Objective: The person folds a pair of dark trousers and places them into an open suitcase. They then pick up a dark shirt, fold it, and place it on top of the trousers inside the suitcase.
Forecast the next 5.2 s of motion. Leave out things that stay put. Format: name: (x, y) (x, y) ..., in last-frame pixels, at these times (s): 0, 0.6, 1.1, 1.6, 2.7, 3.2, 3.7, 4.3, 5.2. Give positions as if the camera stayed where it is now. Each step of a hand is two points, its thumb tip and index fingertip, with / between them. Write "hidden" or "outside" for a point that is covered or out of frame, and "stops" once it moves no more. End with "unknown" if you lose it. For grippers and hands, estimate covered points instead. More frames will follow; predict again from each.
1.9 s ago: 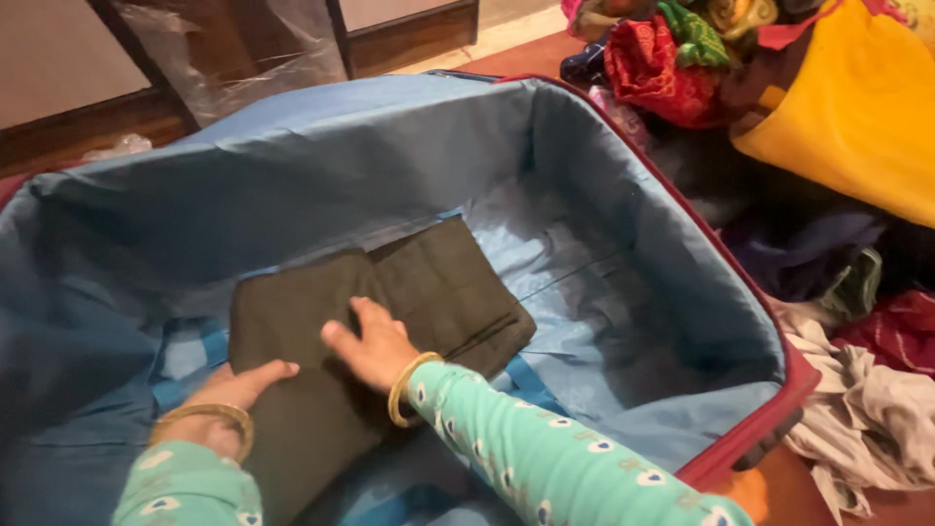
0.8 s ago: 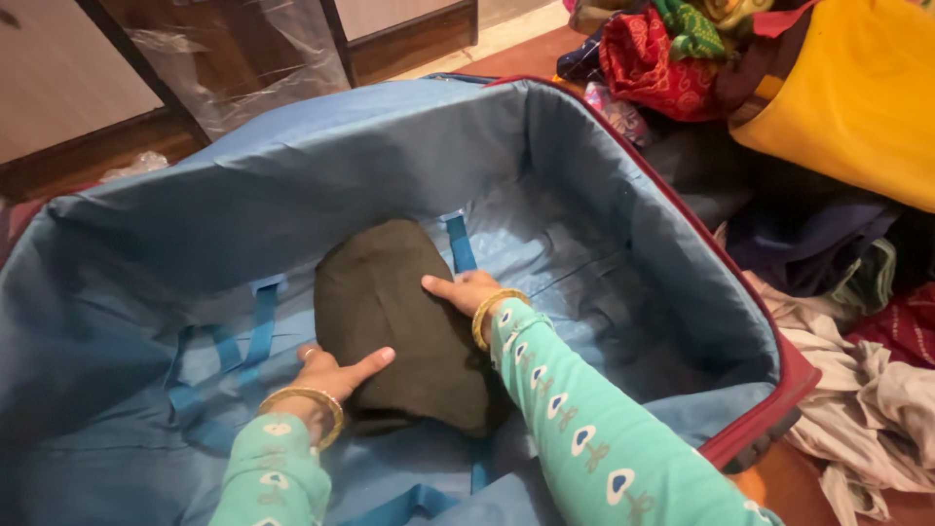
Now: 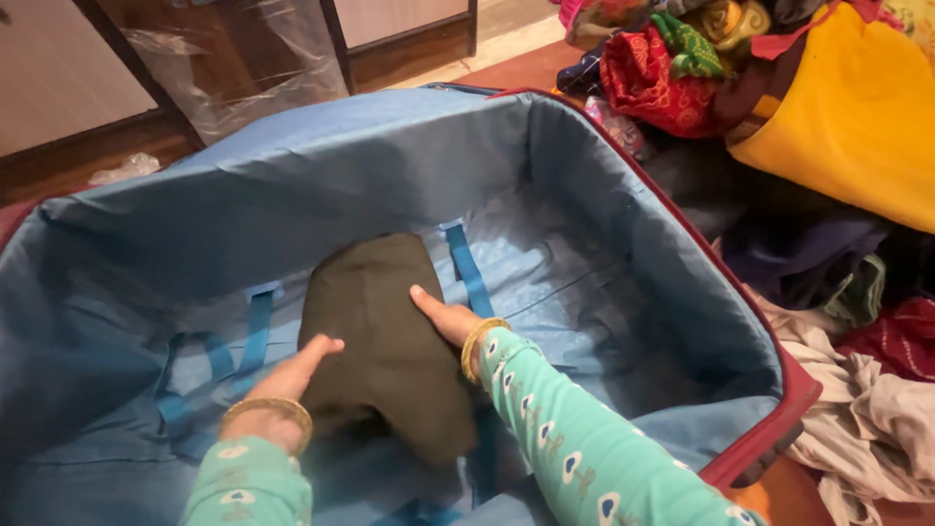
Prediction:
dark olive trousers: (383, 339) (370, 266) (362, 298) (280, 320) (248, 308) (266, 300) (265, 294) (263, 298) (263, 309)
left hand: (334, 336)/(313, 367) (226, 290)/(294, 286) (306, 343)/(279, 301) (208, 363)/(167, 336) (288, 321)/(263, 280) (294, 322)/(261, 271) (284, 323)/(244, 267) (274, 321)/(242, 276) (265, 395)/(248, 381)
right hand: (415, 291)/(417, 322) (417, 263)/(415, 264) (426, 260)/(437, 271) (361, 303)/(391, 264) (277, 300)/(283, 256) (299, 314)/(313, 245) (314, 310)/(313, 243) (315, 317)/(313, 253) (458, 358)/(429, 306)

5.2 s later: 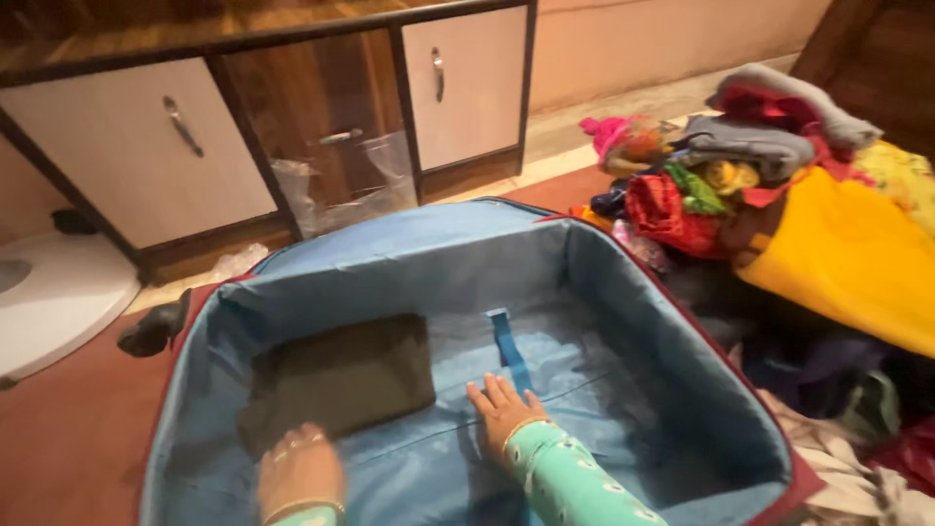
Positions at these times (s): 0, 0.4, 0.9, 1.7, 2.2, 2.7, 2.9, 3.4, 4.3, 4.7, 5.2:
left hand: (324, 451)/(311, 438) (485, 387)/(447, 348) (623, 348)/(620, 285) (843, 330)/(861, 260) (810, 293)/(826, 225) (794, 274)/(791, 237) (802, 280)/(764, 280) (886, 321)/(852, 286) (839, 326)/(851, 288) (870, 367)/(911, 291) (824, 359)/(813, 292)
right hand: (493, 432)/(470, 382) (528, 392)/(523, 332) (625, 350)/(657, 278) (799, 363)/(908, 350) (826, 309)/outside (823, 323)/outside (831, 329)/(934, 342) (828, 340)/(880, 351) (892, 342)/outside (896, 333)/outside (851, 341)/outside

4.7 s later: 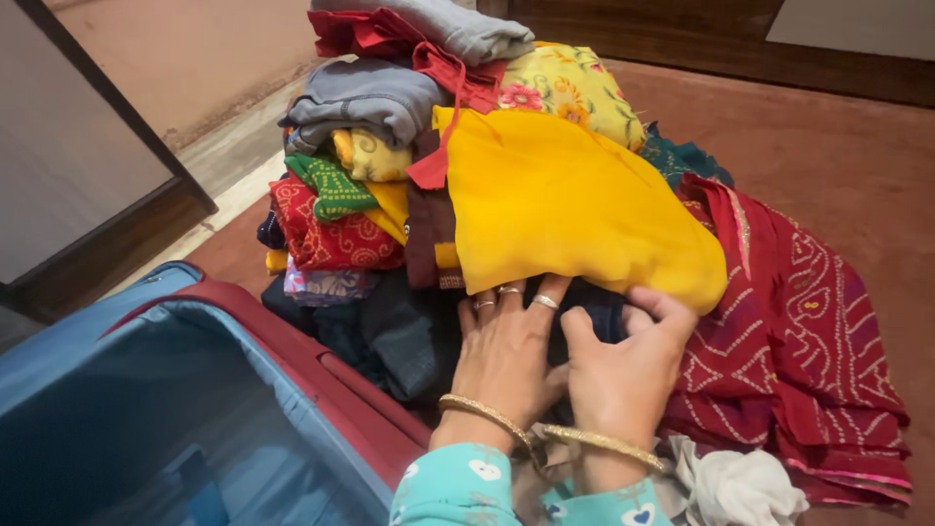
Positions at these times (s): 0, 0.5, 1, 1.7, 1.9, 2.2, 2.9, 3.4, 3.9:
black garment: (409, 336) (409, 336) (390, 332) (484, 373) (458, 381) (354, 476) hidden outside outside
left hand: (569, 358)/(567, 258) (535, 357)/(499, 282) (481, 349)/(448, 299) (475, 310)/(466, 328) (507, 372)/(473, 361) (362, 479)/(312, 378) unknown
right hand: (575, 310)/(645, 295) (554, 321)/(629, 306) (559, 318)/(628, 293) (485, 392)/(485, 289) (496, 342)/(475, 315) (454, 359)/(451, 314) (184, 228)/(201, 154) outside outside

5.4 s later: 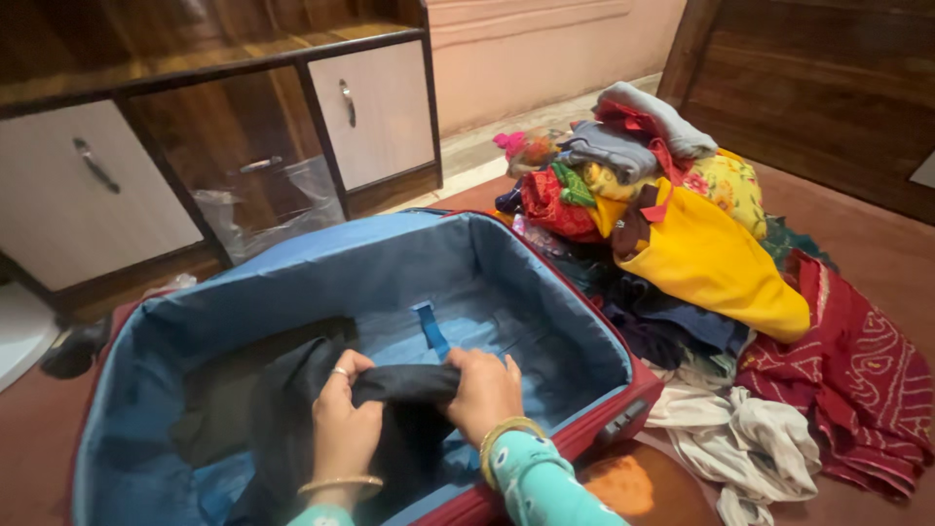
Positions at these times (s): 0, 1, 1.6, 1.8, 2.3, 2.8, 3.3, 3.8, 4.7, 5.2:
black garment: (373, 431) (337, 430) (326, 433) (326, 431) (331, 424) (324, 435) (327, 430) (328, 434) (333, 436) (344, 444)
left hand: (376, 390)/(374, 377) (383, 383)/(350, 357) (429, 393)/(387, 344) (388, 375)/(370, 349) (413, 403)/(399, 389) (391, 376)/(386, 354) (388, 372)/(381, 359) (395, 376)/(391, 363) (366, 374)/(363, 356) (357, 370)/(355, 353)
right hand: (444, 394)/(447, 368) (408, 417)/(405, 358) (424, 397)/(420, 368) (407, 415)/(396, 372) (428, 380)/(438, 355) (402, 395)/(408, 363) (419, 394)/(403, 366) (420, 390)/(420, 374) (414, 406)/(417, 365) (432, 401)/(430, 375)

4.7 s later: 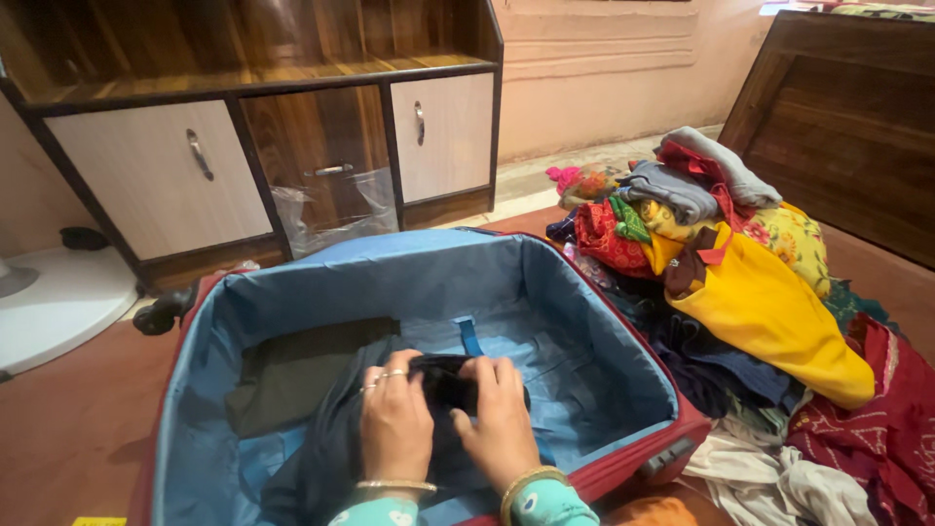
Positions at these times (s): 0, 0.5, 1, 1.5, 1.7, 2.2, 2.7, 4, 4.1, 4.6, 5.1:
black garment: (380, 431) (388, 441) (375, 440) (381, 438) (376, 443) (408, 461) (405, 410) (407, 442) stops
left hand: (418, 375)/(418, 358) (413, 370)/(413, 353) (441, 384)/(444, 366) (448, 377)/(444, 379) (452, 377)/(446, 379) (433, 394)/(428, 366) (403, 340)/(391, 335) (415, 349)/(404, 332) (413, 351)/(398, 332) (418, 360)/(408, 337) (410, 377)/(397, 369)
right hand: (458, 415)/(466, 375) (473, 414)/(473, 389) (455, 400)/(465, 377) (455, 394)/(463, 388) (456, 391)/(465, 389) (454, 387)/(459, 385) (415, 367)/(428, 304) (420, 354)/(418, 337) (420, 350)/(421, 339) (428, 343)/(427, 327) (424, 343)/(418, 327)

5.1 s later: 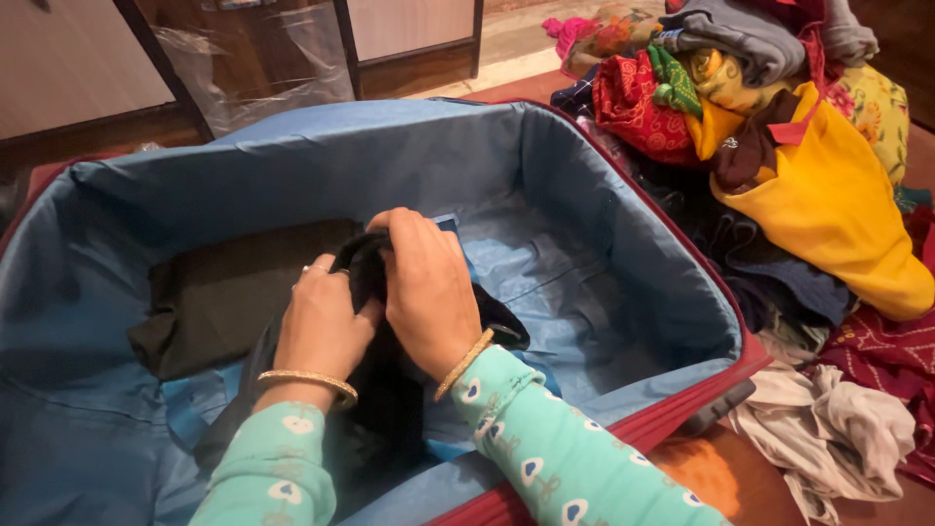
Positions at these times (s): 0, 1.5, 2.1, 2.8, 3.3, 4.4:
left hand: (374, 293)/(357, 282) (374, 286)/(366, 269) (378, 290)/(370, 268) (374, 291)/(371, 272) stops
right hand: (388, 253)/(377, 230) (398, 268)/(386, 245) (394, 274)/(389, 247) (383, 285)/(379, 256) (381, 287)/(382, 259) (395, 282)/(380, 253)

